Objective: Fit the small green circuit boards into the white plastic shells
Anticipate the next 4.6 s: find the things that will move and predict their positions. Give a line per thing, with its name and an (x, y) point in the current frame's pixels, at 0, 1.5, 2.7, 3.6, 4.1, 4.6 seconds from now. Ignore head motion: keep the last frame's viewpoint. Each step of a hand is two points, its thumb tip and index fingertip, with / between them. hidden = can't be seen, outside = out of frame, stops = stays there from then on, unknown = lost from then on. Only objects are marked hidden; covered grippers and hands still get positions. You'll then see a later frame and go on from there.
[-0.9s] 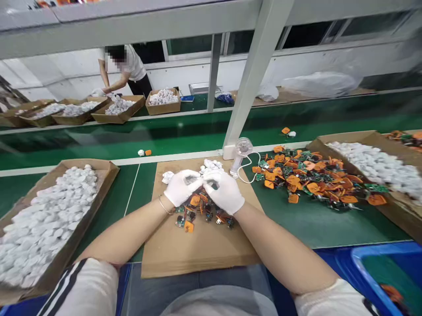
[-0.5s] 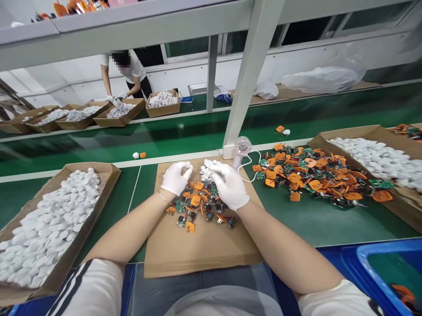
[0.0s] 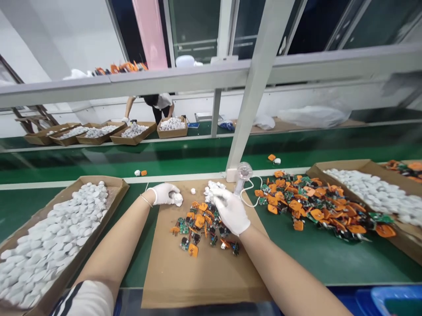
left hand: (172, 202)/(178, 194) (194, 188)/(193, 184) (179, 197)/(182, 191) (200, 204)/(200, 204) (201, 205)/(203, 205) (198, 200)/(200, 190)
right hand: (211, 196)/(208, 194) (205, 207)/(204, 196) (209, 200)/(210, 189) (201, 215)/(202, 201) (200, 214)/(199, 212) (207, 202)/(207, 198)

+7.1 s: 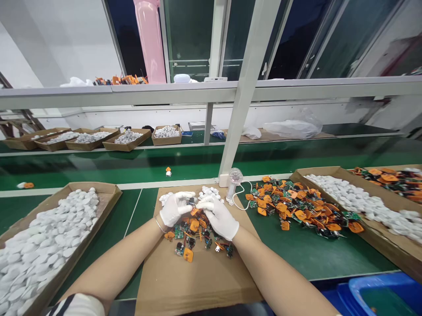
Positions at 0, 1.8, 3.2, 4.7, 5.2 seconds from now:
white plastic shell with dark insert: (192, 201) (193, 204) (191, 200) (192, 208) (185, 222)
left hand: (194, 206)/(193, 196) (195, 208)/(195, 200) (193, 204)/(193, 195) (200, 215)/(197, 201) (198, 226)/(195, 214)

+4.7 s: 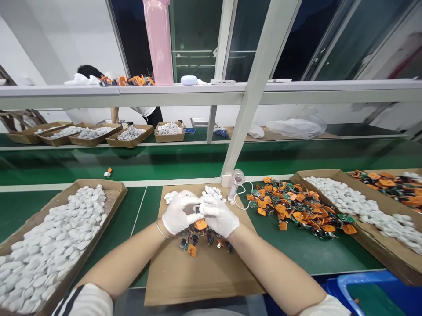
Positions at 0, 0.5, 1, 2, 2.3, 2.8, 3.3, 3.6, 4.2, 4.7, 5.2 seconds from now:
white plastic shell with dark insert: (197, 209) (191, 222) (198, 215) (200, 200) (201, 209) (198, 216) (199, 216) (197, 217) (198, 206) (200, 211) (200, 210)
left hand: (204, 215)/(202, 202) (202, 226)/(199, 215) (209, 222)/(204, 210) (204, 201)/(208, 190) (198, 213)/(198, 206) (206, 213)/(205, 208) (212, 220)/(200, 215) (211, 214)/(203, 209) (205, 212)/(207, 189) (204, 207)/(205, 199) (209, 216)/(210, 191)
right hand: (199, 210)/(203, 209) (196, 222)/(200, 223) (199, 217)/(200, 215) (199, 207)/(193, 188) (194, 223)/(189, 204) (187, 228)/(194, 214) (185, 236)/(189, 221) (186, 227)/(194, 223) (196, 212)/(182, 201) (190, 227)/(199, 216) (210, 217)/(203, 214)

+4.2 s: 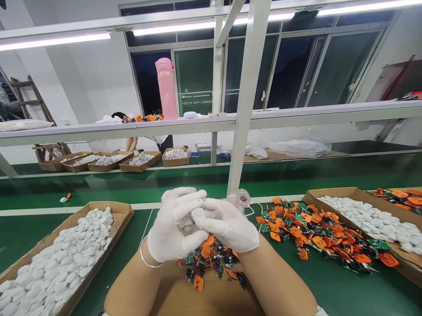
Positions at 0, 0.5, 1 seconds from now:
left hand: (206, 224)/(205, 200) (205, 219)/(205, 211) (209, 227)/(208, 200)
right hand: (195, 219)/(184, 211) (190, 234)/(199, 226) (207, 222)/(203, 223)

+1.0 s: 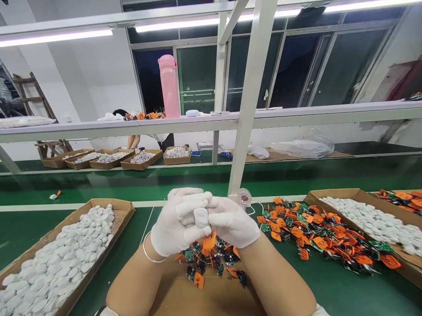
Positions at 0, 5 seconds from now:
left hand: (211, 226)/(210, 199) (215, 225)/(215, 210)
right hand: (209, 220)/(205, 222) (189, 222)/(194, 220)

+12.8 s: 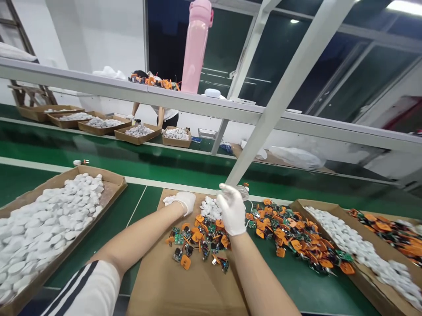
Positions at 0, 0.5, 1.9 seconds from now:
right hand: (220, 191)/(223, 183) (201, 211)/(200, 209) (208, 205)/(212, 204)

